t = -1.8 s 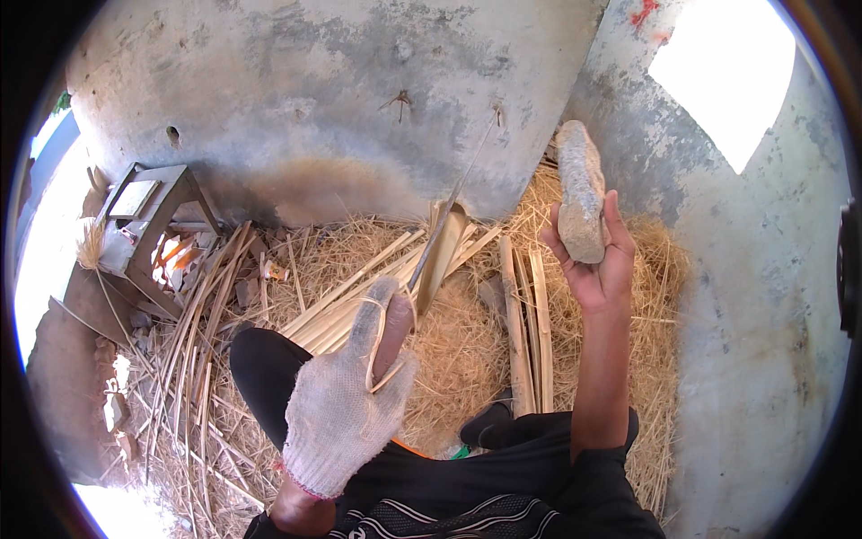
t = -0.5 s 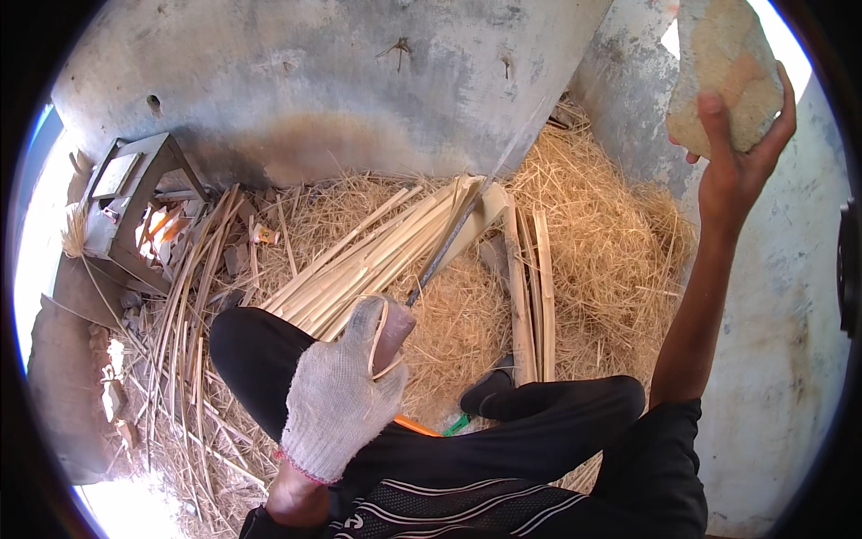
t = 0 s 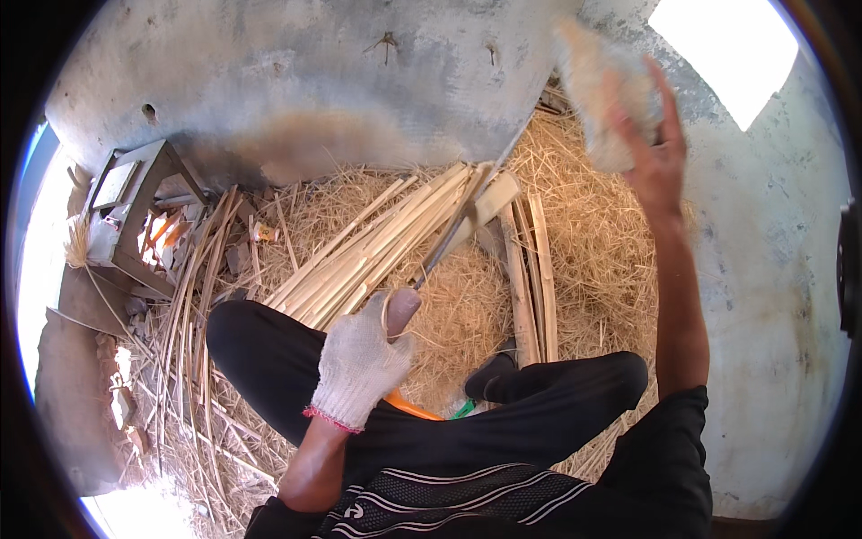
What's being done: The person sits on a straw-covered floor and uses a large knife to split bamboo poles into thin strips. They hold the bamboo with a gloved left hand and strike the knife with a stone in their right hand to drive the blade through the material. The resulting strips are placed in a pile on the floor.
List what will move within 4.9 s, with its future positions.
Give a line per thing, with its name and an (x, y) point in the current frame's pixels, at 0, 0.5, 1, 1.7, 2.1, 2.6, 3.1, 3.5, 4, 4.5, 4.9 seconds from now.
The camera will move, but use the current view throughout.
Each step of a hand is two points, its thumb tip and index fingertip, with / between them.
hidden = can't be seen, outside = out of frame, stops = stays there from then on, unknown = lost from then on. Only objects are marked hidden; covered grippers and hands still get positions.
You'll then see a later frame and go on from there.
large knife with wooden handle: (454, 232) (449, 269) (428, 276) (426, 250) (435, 261) (431, 266) (433, 278) (426, 285) (431, 290) (432, 289) (439, 311)
flat grey and tan stone: (609, 94) (514, 182) (460, 206) (496, 238) (503, 247) (499, 243) (493, 257) (539, 188) (544, 184) (532, 186) (483, 262)
thin split bamboo strip: (471, 199) (470, 240) (461, 229) (484, 176) (479, 192) (461, 185) (479, 192) (470, 185) (490, 192) (492, 197) (556, 311)
thin split bamboo strip: (486, 206) (492, 245) (477, 243) (492, 211) (488, 224) (475, 204) (495, 215) (489, 205) (505, 218) (508, 215) (552, 291)
left hand: (401, 334)/(383, 307) (410, 333)/(399, 346) (398, 326)/(382, 339) (368, 265)/(370, 257) (379, 279)/(376, 280) (391, 289)/(385, 294) (400, 301)/(392, 305) (406, 308)/(402, 312) (410, 310)/(402, 315) (412, 313)/(403, 318) (420, 327)/(416, 328)
right hand: (606, 112)/(637, 63) (525, 198)/(531, 151) (481, 214)/(482, 172) (488, 234)/(508, 192) (498, 237)/(519, 195) (496, 244)/(511, 209) (494, 244)/(511, 215) (529, 200)/(548, 178) (544, 199)/(570, 178) (538, 191)/(556, 175) (488, 269)/(501, 248)

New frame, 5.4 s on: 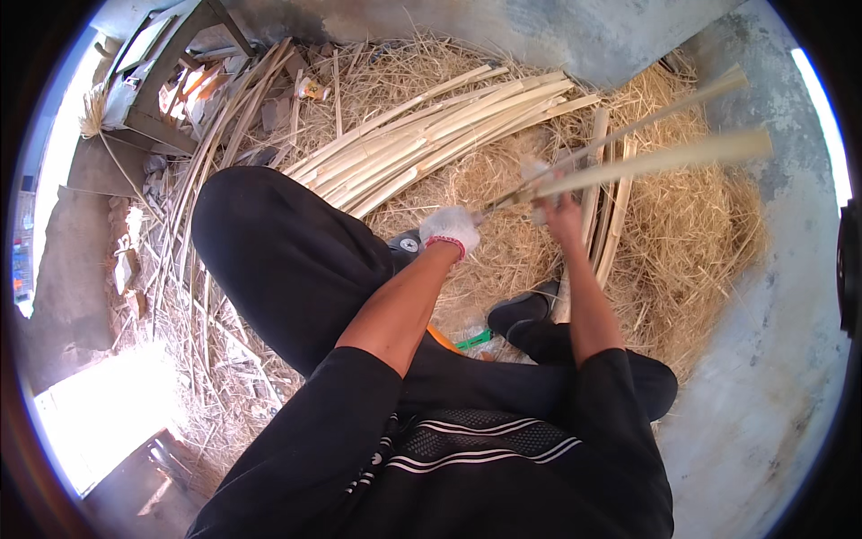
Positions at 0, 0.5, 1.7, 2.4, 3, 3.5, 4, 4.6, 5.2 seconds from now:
large knife with wooden handle: (496, 205) (492, 208) (475, 218) stops
flat grey and tan stone: (541, 186) (582, 148) (528, 197) stops
thin split bamboo strip: (626, 131) (613, 127) (514, 129) (524, 112) (420, 17) (393, 101) (404, 94) (385, 110) (411, 100)
thin split bamboo strip: (640, 164) (638, 159) (670, 204) (633, 178) (449, 149) stops
left hand: (480, 229)/(464, 232) (469, 228)/(460, 231) (516, 160)/(494, 133) (486, 127)/(478, 129) (313, 60)/(309, 68) (334, 142)/(330, 145) (333, 141)/(336, 140) (335, 165)/(333, 163) (313, 145)/(308, 127)
right hand: (558, 193)/(578, 183) (561, 179)/(582, 163) (576, 207)/(574, 209) (564, 203)/(570, 208) (422, 149)/(437, 151) (434, 196)/(438, 193) (461, 231)/(459, 232) (471, 244)/(468, 242) (480, 250)/(482, 248)

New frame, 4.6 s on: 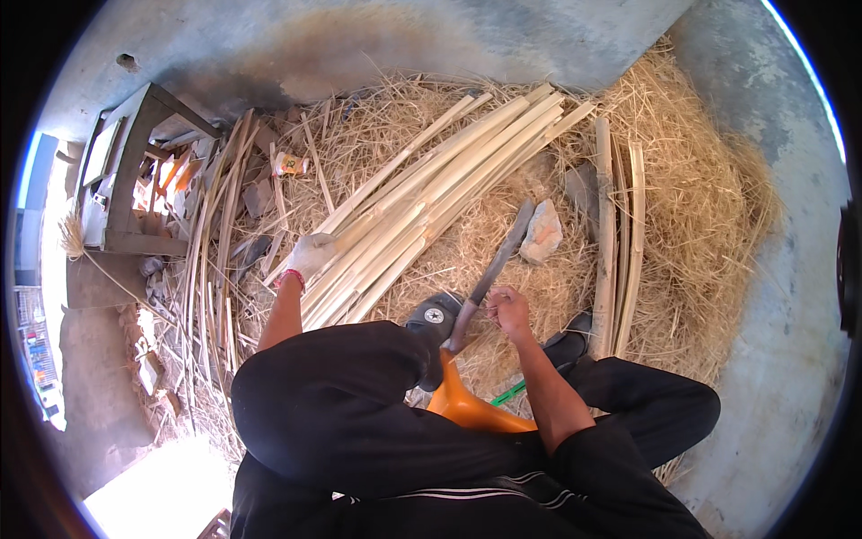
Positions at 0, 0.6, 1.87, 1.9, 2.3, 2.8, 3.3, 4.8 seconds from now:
thin split bamboo strip: (370, 186) (395, 169) (395, 169) (395, 169) (395, 169) (395, 169) (395, 169) hidden
wide half-round bamboo pole: (605, 236) (605, 236) (575, 148) (570, 140) (596, 52) outside (371, 15) (791, 190)
left hand: (333, 245)/(331, 242) (304, 230)/(294, 210) outside outside unknown
right hand: (494, 294)/(490, 292) (504, 297)/(504, 294) (592, 235)/(590, 224) (589, 230)/(585, 218) (623, 181)/(591, 167) (533, 282)/(542, 306) (445, 315)/(466, 312) (751, 498)/(803, 437)

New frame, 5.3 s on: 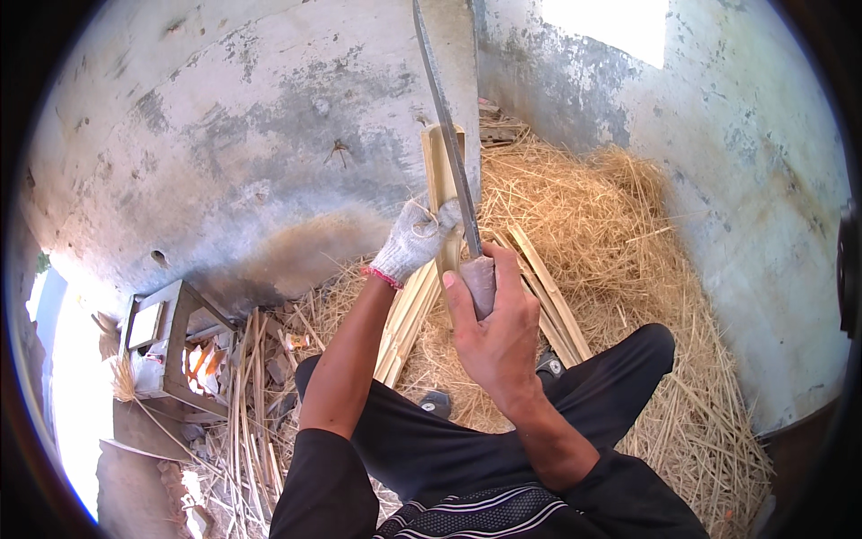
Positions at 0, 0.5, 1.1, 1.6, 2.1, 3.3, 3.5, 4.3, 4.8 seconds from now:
large knife with wooden handle: (454, 159) (525, 179) (483, 167) (477, 169) (440, 152) (458, 170) (462, 170) (447, 144) (455, 160)
wide half-round bamboo pole: (443, 199) (441, 212) (450, 197) (452, 192) (442, 180) (442, 197) (443, 197) (442, 179) (458, 189)
left hand: (462, 205)/(464, 204) (452, 218)/(456, 217) (473, 211)/(474, 216) (469, 211)/(475, 216) (438, 232)/(451, 221) (455, 223)/(456, 215) (455, 224)/(457, 218) (449, 229)/(458, 211) (455, 338)/(415, 249)
right hand: (449, 278)/(478, 248) (471, 289)/(496, 271) (466, 290)/(489, 269) (457, 293)/(479, 269) (433, 251)/(460, 228) (449, 285)/(481, 223) (451, 288)/(483, 223) (437, 249)/(466, 198) (457, 229)/(462, 220)

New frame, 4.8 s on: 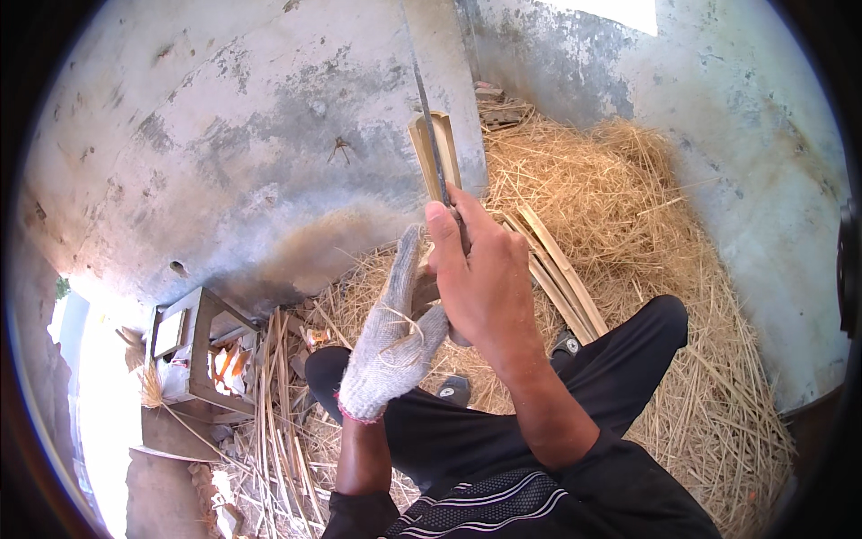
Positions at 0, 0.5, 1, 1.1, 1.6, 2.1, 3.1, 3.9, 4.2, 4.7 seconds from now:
large knife with wooden handle: (432, 141) (401, 170) (362, 175) (376, 186) (428, 152) (404, 169) (378, 185) (291, 220) (262, 234) (314, 201)
wide half-round bamboo pole: (439, 168) (421, 175) (405, 200) (400, 193) (431, 201) (414, 185) (400, 197) (377, 224) (356, 221) (355, 214)
left hand: (451, 313)/(408, 230) (444, 260)/(399, 221) (413, 263)/(359, 230) (432, 270)/(372, 229) (492, 286)/(441, 234) (461, 285)/(399, 238) (439, 293)/(392, 268) (375, 303)/(344, 287) (352, 306)/(326, 296) (339, 299)/(320, 287)
right hand: (438, 207)/(450, 199) (443, 201)/(448, 210) (418, 181)/(434, 145) (401, 170)/(415, 133) (449, 158)/(447, 144) (411, 193)/(418, 146) (400, 196)/(404, 168) (509, 300)/(522, 293) (488, 319)/(524, 305) (516, 318)/(528, 305)

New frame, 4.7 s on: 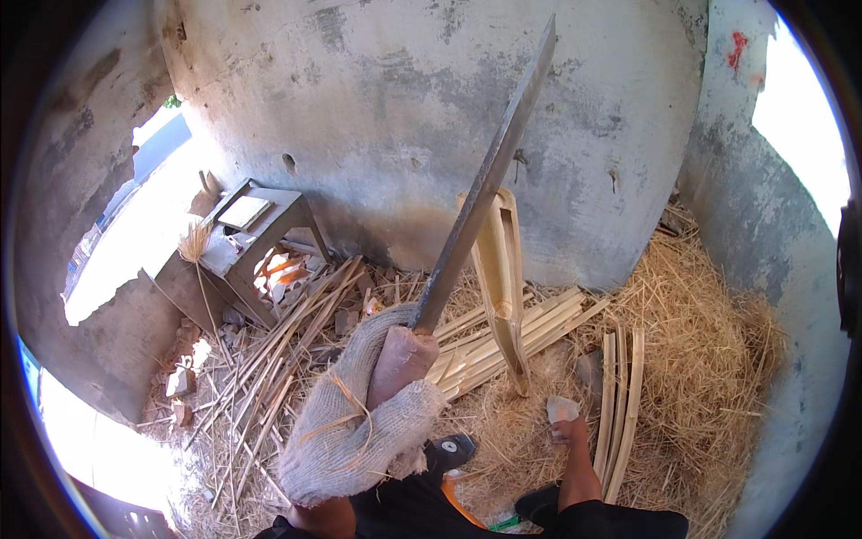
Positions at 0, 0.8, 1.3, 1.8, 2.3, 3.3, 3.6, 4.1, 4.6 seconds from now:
large knife with wooden handle: (462, 236) (546, 292) (505, 296) (435, 280) (446, 288) (582, 362) (550, 358) (535, 380) (527, 330)
flat grey and tan stone: (562, 412) hidden (667, 96) hidden (627, 97) hidden (698, 227) (728, 313) hidden
wide half-round bamboo pole: (502, 290) (556, 348) (516, 364) (480, 368) (483, 383) (576, 422) (558, 402) (542, 408) (546, 364)
left hand: (414, 387)/(402, 341) (456, 443)/(451, 377) (421, 451)/(415, 374) (358, 406)/(341, 325) (372, 427)/(343, 343) (473, 461)/(470, 378) (434, 442)/(442, 350) (378, 441)/(399, 399) (384, 393)/(403, 349)

